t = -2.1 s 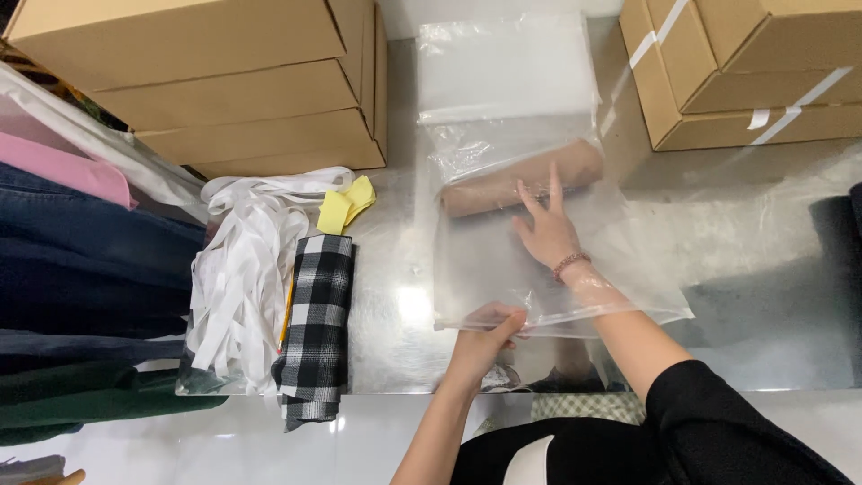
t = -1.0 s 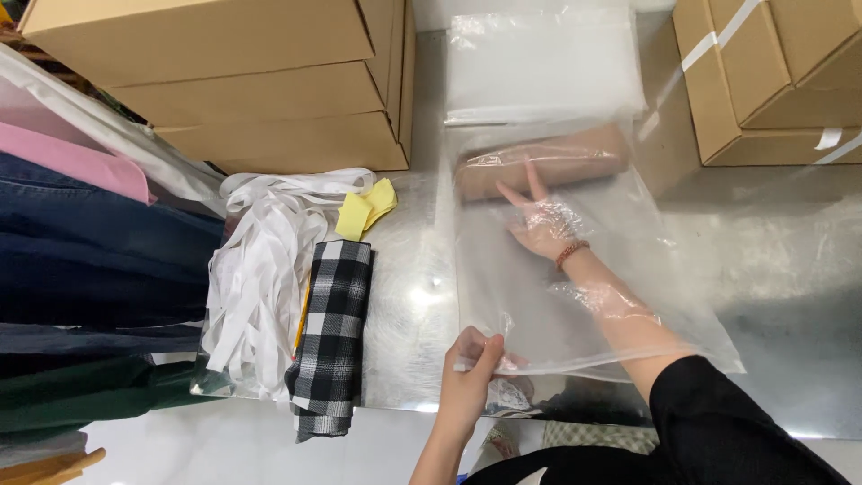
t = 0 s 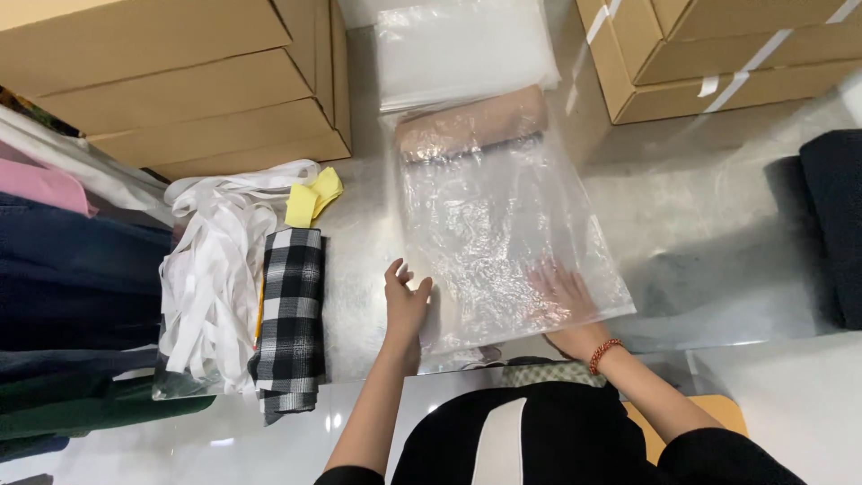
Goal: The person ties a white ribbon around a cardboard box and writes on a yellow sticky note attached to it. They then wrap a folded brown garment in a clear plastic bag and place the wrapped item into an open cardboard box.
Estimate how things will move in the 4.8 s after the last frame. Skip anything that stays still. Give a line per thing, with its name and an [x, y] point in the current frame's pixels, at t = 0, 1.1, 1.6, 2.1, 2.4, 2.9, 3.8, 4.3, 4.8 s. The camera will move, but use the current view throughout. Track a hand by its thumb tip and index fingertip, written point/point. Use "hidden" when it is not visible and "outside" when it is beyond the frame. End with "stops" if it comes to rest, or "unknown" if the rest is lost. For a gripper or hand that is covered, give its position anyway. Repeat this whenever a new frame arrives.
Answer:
left hand: [428, 281]/[400, 263] [468, 201]/[453, 175] [473, 209]/[461, 183] [464, 245]/[446, 220] [479, 275]/[467, 245] [402, 325]/[421, 299] [432, 306]/[430, 306] [429, 289]/[432, 293] [426, 252]/[431, 257]
right hand: [531, 318]/[531, 265] [505, 192]/[505, 167] [468, 197]/[461, 179] [514, 215]/[522, 192] [505, 273]/[501, 243] [521, 296]/[502, 280] [433, 304]/[432, 305] [431, 290]/[436, 295] [449, 259]/[460, 268]

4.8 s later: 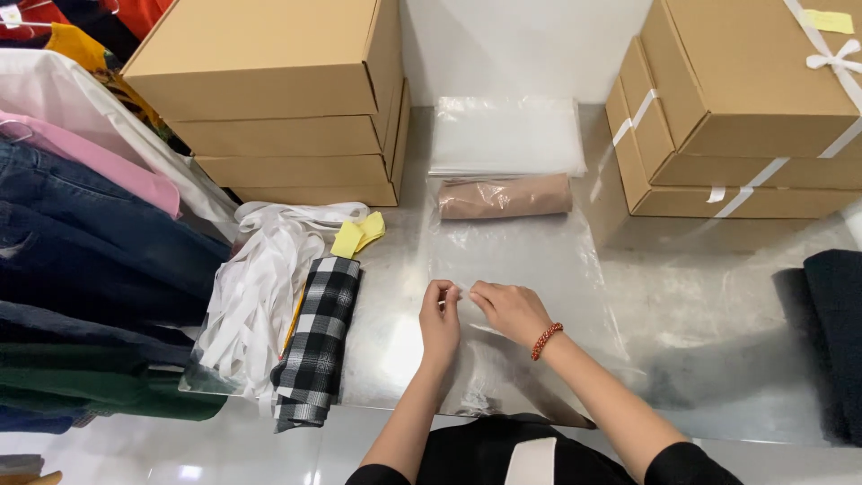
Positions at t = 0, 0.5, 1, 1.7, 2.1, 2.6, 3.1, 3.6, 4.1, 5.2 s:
rolled brown garment: [504, 197] [504, 197] [504, 197] [504, 197] [504, 197] [504, 197] [504, 197] [505, 186] [511, 213] [509, 236]
clear plastic bag: [515, 263] [524, 255] [532, 263] [527, 254] [531, 276] [521, 281] [524, 282] [509, 178] [518, 240] [514, 263]
left hand: [453, 287]/[457, 293] [465, 280]/[471, 286] [484, 289]/[483, 293] [450, 285]/[453, 293] [426, 283]/[445, 303] [428, 272]/[421, 267] [438, 266]/[441, 269] [418, 146]/[423, 154] [424, 270]/[431, 277] [453, 208]/[438, 225]
right hand: [473, 295]/[481, 306] [537, 303]/[541, 310] [530, 306]/[529, 311] [635, 314]/[632, 324] [654, 268]/[644, 292] [607, 256]/[606, 260] [596, 242]/[588, 253] [617, 142]/[603, 153] [622, 262]/[610, 267] [571, 202]/[577, 222]

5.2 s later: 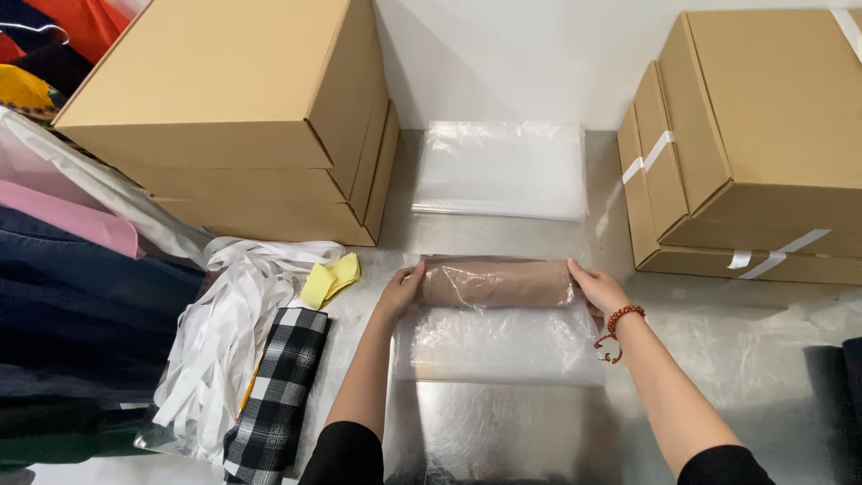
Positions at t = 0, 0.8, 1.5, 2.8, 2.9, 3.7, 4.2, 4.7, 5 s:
rolled brown garment: [496, 283] [510, 316] [508, 317] [509, 326] [509, 327] [499, 346] [512, 352] stops
clear plastic bag: [498, 317] [513, 342] [510, 344] [509, 340] [510, 341] [507, 364] [517, 371] stops
cardboard box with hinged lid: [222, 74] [222, 74] [222, 74] [222, 74] [222, 74] [222, 74] [222, 74] [222, 74] [195, 68]
left hand: [428, 259]/[417, 270] [443, 309]/[428, 296] [419, 297]/[419, 299] [423, 350]/[428, 366] [423, 355]/[425, 366] [387, 330]/[381, 326] [353, 226]/[354, 209] [318, 150]/[336, 157] [262, 129]/[297, 154]
right hand: [562, 257]/[571, 275] [592, 277]/[591, 284] [574, 279]/[579, 278] [602, 323]/[601, 328] [605, 326]/[604, 331] [552, 303]/[555, 282] [510, 304]/[511, 292] [480, 314]/[481, 294] [486, 313]/[487, 298]

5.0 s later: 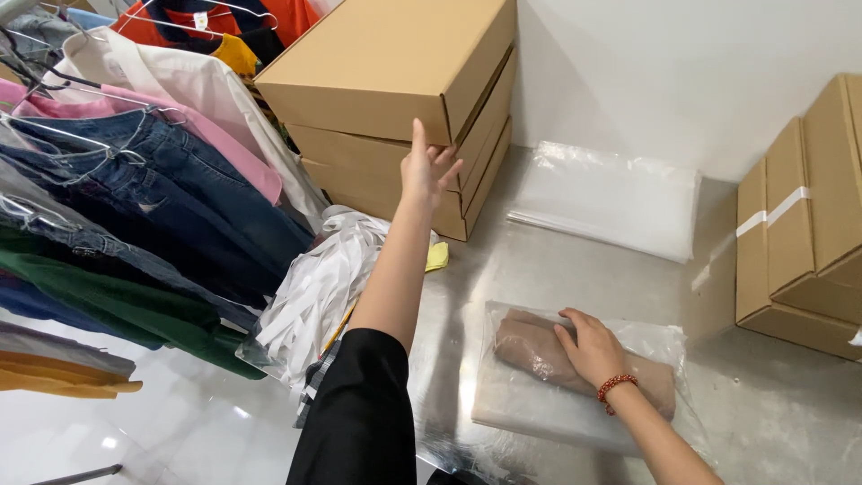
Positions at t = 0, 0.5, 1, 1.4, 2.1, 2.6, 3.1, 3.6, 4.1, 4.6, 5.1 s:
rolled brown garment: [582, 364] [582, 364] [582, 364] [582, 364] [582, 364] [582, 364] [582, 364] [582, 364] [582, 364] [578, 366] [570, 417]
clear plastic bag: [576, 380] [576, 380] [576, 380] [576, 380] [576, 380] [576, 380] [576, 380] [576, 380] [576, 380] [580, 393] [570, 444]
cardboard box with hinged lid: [391, 57] [399, 75] [495, 139] [579, 181] [613, 256] [624, 285] [636, 241] [643, 221] [616, 234] [605, 253] [605, 253]
left hand: [417, 114]/[428, 143] [424, 104]/[430, 144] [502, 208]/[473, 229] [573, 291]/[517, 270] [565, 319]/[558, 329] [615, 323]/[589, 323] [662, 96]/[633, 115] [660, 56]/[609, 55] [409, 239]/[411, 235] [490, 350]/[477, 338] [472, 415]/[482, 389]
right hand: [558, 329]/[561, 316] [565, 325]/[565, 318] [573, 308]/[574, 302] [636, 254]/[676, 243] [744, 303]/[713, 304] [737, 309]/[712, 312] [723, 314]/[721, 297] [730, 323]/[710, 309] [731, 361]/[727, 364] [678, 403]/[687, 420] outside

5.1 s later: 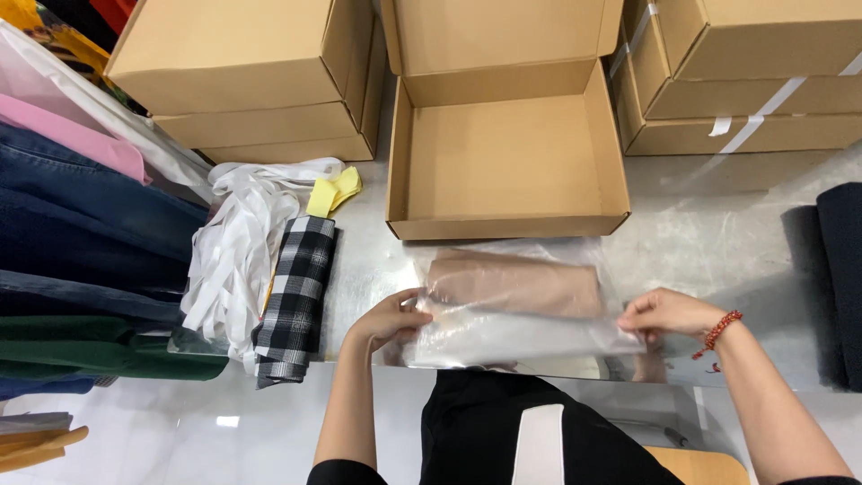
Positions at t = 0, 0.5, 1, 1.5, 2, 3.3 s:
rolled brown garment: [513, 286] [515, 298] [509, 294] [511, 161] [508, 155] [500, 161]
clear plastic bag: [519, 307] [520, 315] [513, 307] [508, 161] stops
cardboard box with hinged lid: [506, 128] [506, 128] [506, 128] [506, 128] [506, 128] [508, 101]
left hand: [429, 319]/[433, 295] [440, 271]/[435, 281] [444, 299]/[417, 269] [414, 146]/[408, 137] [441, 142]/[427, 155] [363, 114]/[352, 99]
right hand: [616, 325]/[634, 334] [593, 264]/[599, 276] [585, 314]/[592, 265] [601, 146]/[614, 119] [572, 132]/[593, 115] [623, 62]/[609, 71]

